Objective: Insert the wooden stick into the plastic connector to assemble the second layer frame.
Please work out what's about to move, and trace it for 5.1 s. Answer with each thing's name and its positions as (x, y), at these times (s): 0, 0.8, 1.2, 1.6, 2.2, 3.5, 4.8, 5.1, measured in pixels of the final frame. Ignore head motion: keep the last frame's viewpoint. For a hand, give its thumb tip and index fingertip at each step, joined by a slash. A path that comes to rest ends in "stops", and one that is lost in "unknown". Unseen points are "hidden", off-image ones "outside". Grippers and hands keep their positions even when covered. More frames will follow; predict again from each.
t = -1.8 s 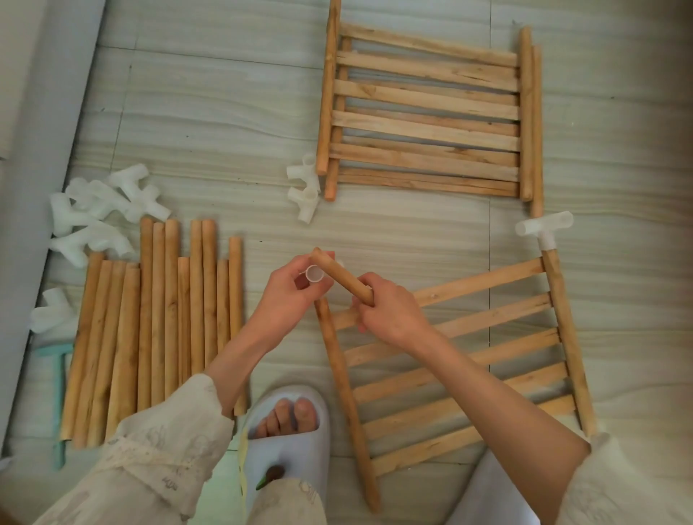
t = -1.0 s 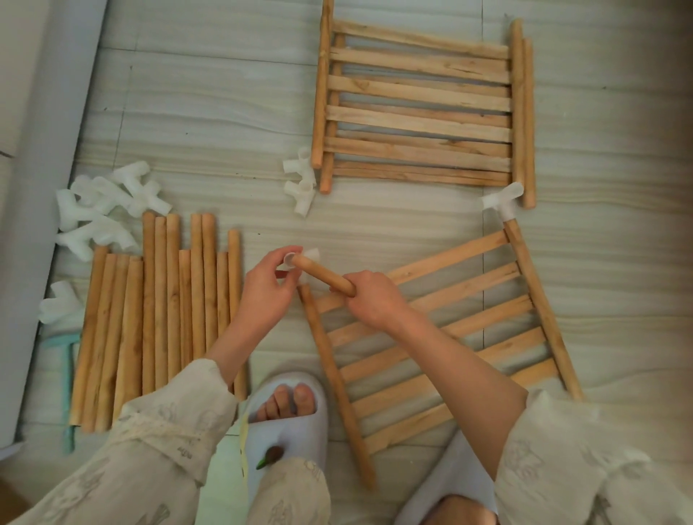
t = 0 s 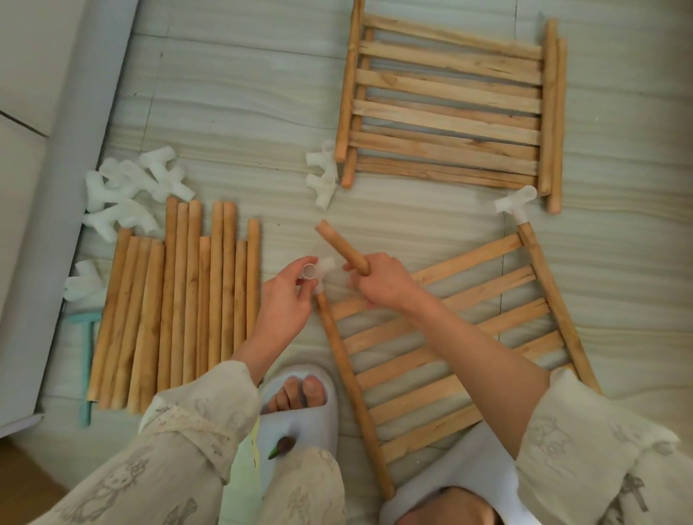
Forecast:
slatted wooden shelf panel: (453, 346) (448, 347) (448, 346) (443, 347) (447, 348) (602, 324) (626, 352) (629, 353)
round wooden stick: (357, 261) (335, 252) (332, 256) (330, 269) (344, 295) (481, 251) (503, 255) (503, 252)
white plastic connector: (317, 271) (311, 274) (311, 277) (302, 277) (305, 270) (420, 239) (393, 220) (394, 204)
white plastic connector: (516, 202) (505, 200) (505, 198) (493, 200) (506, 194) outside outside outside
left hand: (311, 276)/(316, 258) (310, 277)/(307, 262) (310, 280)/(309, 267) (303, 281)/(299, 269) (305, 285)/(299, 268) (421, 263)/(459, 156) (477, 244)/(387, 170) (431, 213)/(386, 230)
right hand: (354, 273)/(341, 270) (322, 263)/(318, 262) (323, 267)/(319, 264) (324, 278)/(323, 273) (334, 302)/(338, 301) (481, 248)/(454, 233) (470, 252)/(481, 256) (469, 250)/(481, 258)

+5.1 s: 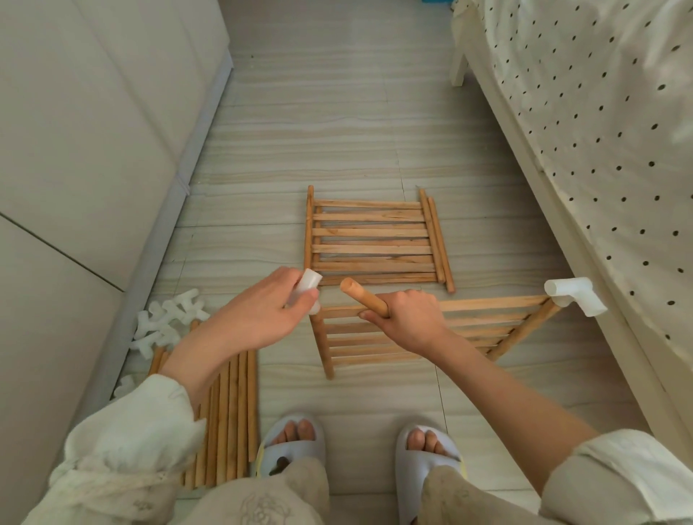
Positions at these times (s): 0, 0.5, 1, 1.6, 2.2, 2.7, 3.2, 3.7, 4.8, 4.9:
slatted wooden shelf panel: (422, 333) (424, 334) (424, 332) (425, 333) (425, 334) (426, 337) (431, 341) (438, 349) (428, 339) (427, 340)
round wooden stick: (377, 305) (377, 303) (376, 303) (378, 304) (377, 305) (376, 308) (380, 315) (381, 319) (380, 312) (380, 311)
white plastic connector: (307, 285) (313, 284) (312, 286) (321, 290) (324, 295) (324, 299) (335, 311) (334, 321) (329, 296) (329, 296)
white plastic connector: (575, 293) (575, 292) (574, 291) (575, 292) (577, 295) (579, 301) (587, 313) (599, 331) (588, 313) (588, 312)
left hand: (320, 286)/(307, 296) (314, 265)/(321, 274) (305, 264)/(307, 248) (317, 266)/(312, 232) (319, 276)/(324, 249) (318, 233)/(328, 268) (315, 248)/(327, 279) (310, 270)/(321, 279) (326, 264)/(329, 280) (327, 264)/(329, 279)
right hand: (358, 306)/(371, 311) (358, 306)/(380, 318) (358, 305)/(384, 318) (358, 305)/(377, 315) (358, 307)/(371, 315) (357, 307)/(369, 313) (359, 316)/(375, 322) (362, 321)/(389, 335) (360, 310)/(371, 311) (361, 310)/(372, 313)

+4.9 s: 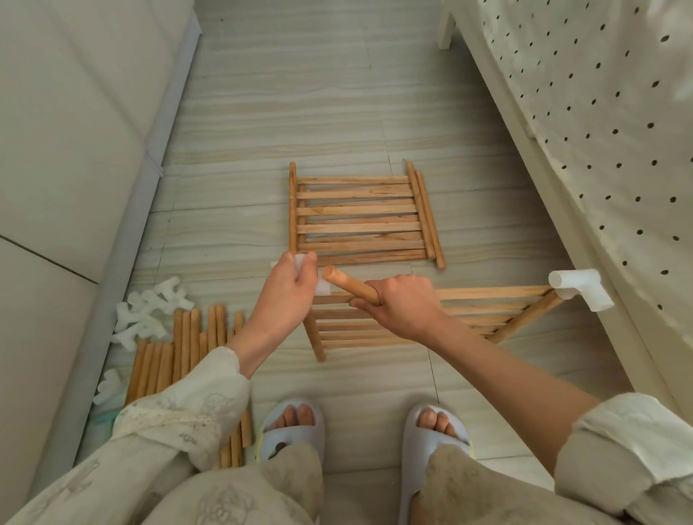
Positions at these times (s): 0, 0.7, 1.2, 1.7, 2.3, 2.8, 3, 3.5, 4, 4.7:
round wooden stick: (368, 293) (402, 293) stops
white plastic connector: (313, 280) (303, 273) (314, 276) (314, 280) (318, 281) (321, 276) (324, 290) (322, 286) (325, 283) (326, 282)
left hand: (310, 246)/(313, 263) (319, 256)/(297, 275) (339, 277)/(300, 260) (338, 281)/(304, 264) (339, 303)/(328, 276) (315, 291)/(327, 275) (314, 303)/(330, 296) (317, 286)/(315, 266) (320, 252)/(322, 284) (323, 237)/(332, 277)
right hand: (348, 293)/(360, 295) (383, 297)/(386, 298) (390, 290)/(394, 297) (390, 294)/(397, 304) (389, 289)/(394, 297) (387, 294)/(397, 306) (386, 296)/(395, 306) (387, 293)/(394, 302) (386, 292)/(394, 299) (389, 295)/(400, 306)

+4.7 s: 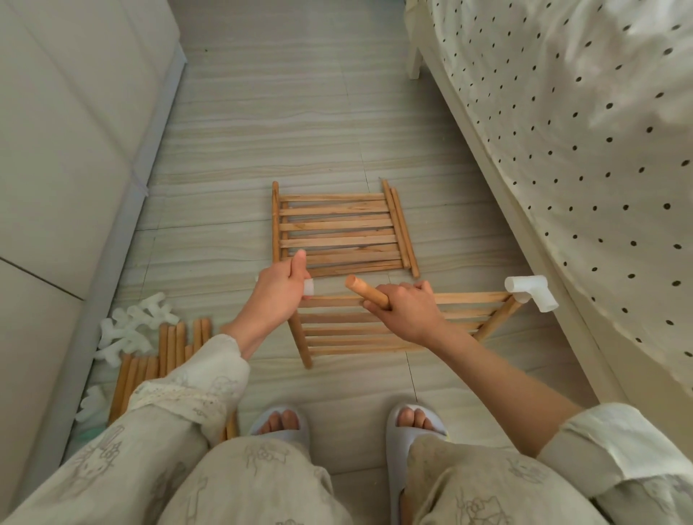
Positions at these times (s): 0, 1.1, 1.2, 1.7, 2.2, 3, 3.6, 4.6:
slatted wooden shelf panel: (394, 328) (390, 334) (388, 334) (392, 329) (393, 328) (420, 326) (410, 324) (399, 311)
round wooden stick: (379, 299) (437, 307) (432, 306) (426, 285) (408, 281) (412, 287) (387, 289) (382, 264)
white plastic connector: (306, 287) (301, 308) (299, 311) (304, 295) (296, 287) hidden hidden hidden
white plastic connector: (532, 289) (538, 322) (534, 318) (532, 292) (517, 284) (515, 283) (499, 294) (483, 260)
left hand: (303, 246)/(312, 283) (283, 260)/(308, 288) (281, 262)/(304, 289) (294, 256)/(309, 280) (305, 258)/(308, 282) (531, 261)/(488, 293) (520, 275)/(488, 276) (489, 249)/(478, 266)
right hand: (364, 298)/(374, 308) (339, 312)/(363, 309) (333, 314)/(355, 307) (326, 299)/(339, 283) (499, 288)/(523, 261) (509, 290)/(507, 276) (469, 295)/(466, 301) (502, 263)/(473, 253)

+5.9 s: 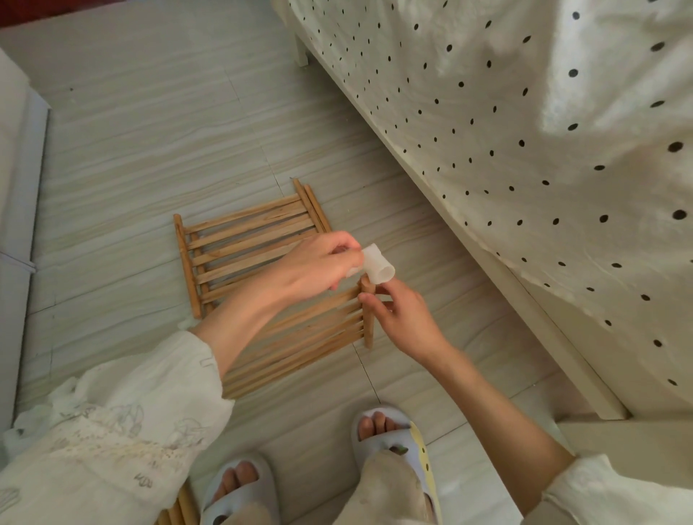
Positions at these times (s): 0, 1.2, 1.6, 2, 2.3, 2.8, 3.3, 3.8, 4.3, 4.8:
slatted wooden shelf panel: (298, 342) (404, 294) (349, 366) (334, 370) (341, 365) (327, 361) (224, 328) (186, 317) (201, 309) (257, 350)
round wooden stick: (265, 303) (253, 332) (204, 425) (196, 445) (203, 439) (198, 408) (116, 349) (101, 330) (96, 340) (134, 428)
white plastic connector: hidden (281, 391) (228, 445) (222, 458) (225, 455) (219, 457) (131, 402) (114, 376) (115, 383) (156, 463)
white plastic connector: (374, 264) (245, 261) (233, 348) (237, 367) (246, 368) (159, 257) (104, 425) (167, 303) stops
white plastic connector: (73, 405) (73, 405) (73, 405) (73, 405) (73, 405) (73, 405) (73, 405) (77, 399) (68, 367) (36, 382)
left hand: (372, 249)/(369, 258) (233, 237)/(251, 239) (198, 370)/(210, 381) (200, 386)/(208, 400) (204, 402)/(211, 395) (95, 289)/(94, 289) (80, 431)/(87, 419) (95, 407)/(86, 384) (70, 376)/(71, 360) (41, 399)/(54, 362)
right hand: (359, 292)/(359, 286) (282, 254)/(295, 235) (257, 385)/(256, 356) (227, 377)/(247, 357) (280, 394)/(272, 381) (223, 351)/(239, 347) (141, 296)/(160, 292) (137, 292)/(141, 287) (117, 299)/(129, 292) (155, 384)/(182, 369)

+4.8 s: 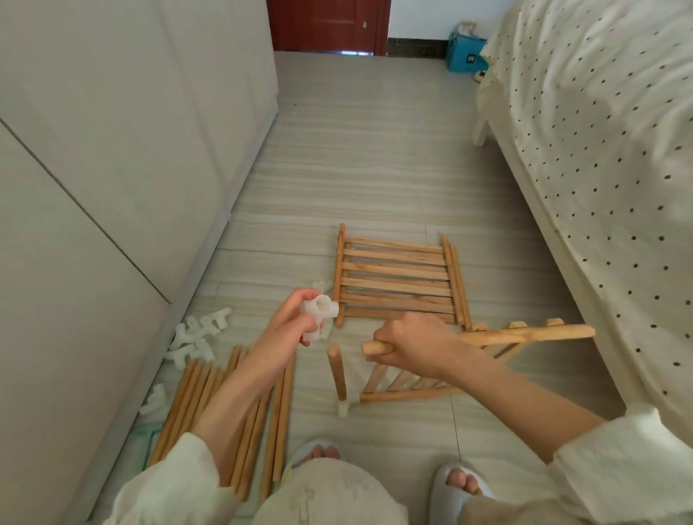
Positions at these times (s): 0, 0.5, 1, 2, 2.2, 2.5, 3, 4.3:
slatted wooden shelf panel: (449, 366) (489, 417) (484, 417) (486, 417) (490, 420) (489, 419) (493, 418) (420, 357)
round wooden stick: (338, 373) (360, 404) (359, 400) (363, 409) (364, 410) (367, 409) (363, 394) (391, 271)
white plastic connector: (344, 407) hidden hidden hidden hidden hidden hidden (526, 241)
white plastic connector: (319, 312) (367, 352) (352, 342) (360, 366) (364, 366) (369, 360) (377, 337) (270, 309)
left hand: (318, 323)/(329, 304) (362, 357)/(373, 331) (362, 347)/(353, 324) (363, 365)/(357, 347) (363, 365)/(357, 344) (369, 359)/(364, 338) (371, 363)/(365, 338) (274, 312)/(268, 288)
right hand: (362, 350)/(383, 350) (383, 375)/(391, 359) (387, 364)/(397, 355) (390, 361)/(402, 367) (395, 363)/(402, 370) (400, 357)/(406, 366) (406, 340)/(410, 347) (509, 265)/(503, 292)

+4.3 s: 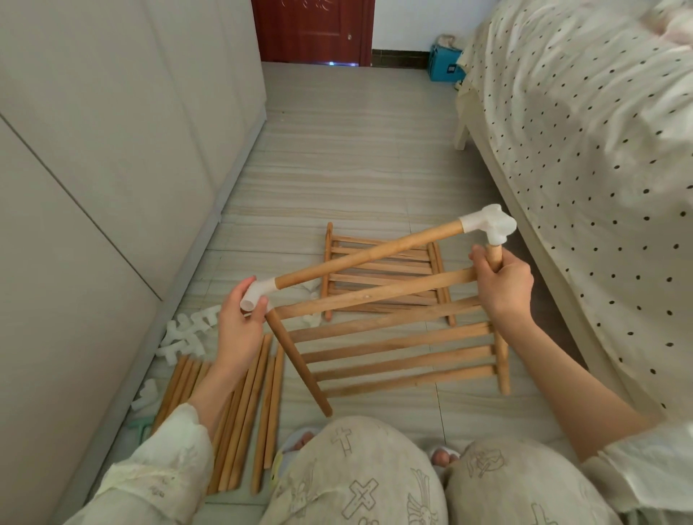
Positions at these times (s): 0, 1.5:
slatted wooden shelf panel: (398, 333) (412, 327)
round wooden stick: (370, 254) (340, 292)
white plastic connector: (489, 222) (351, 259)
white plastic connector: (258, 293) (340, 347)
left hand: (262, 297)/(256, 275) (347, 321)/(346, 325)
right hand: (476, 246)/(473, 271) (371, 369)/(379, 356)

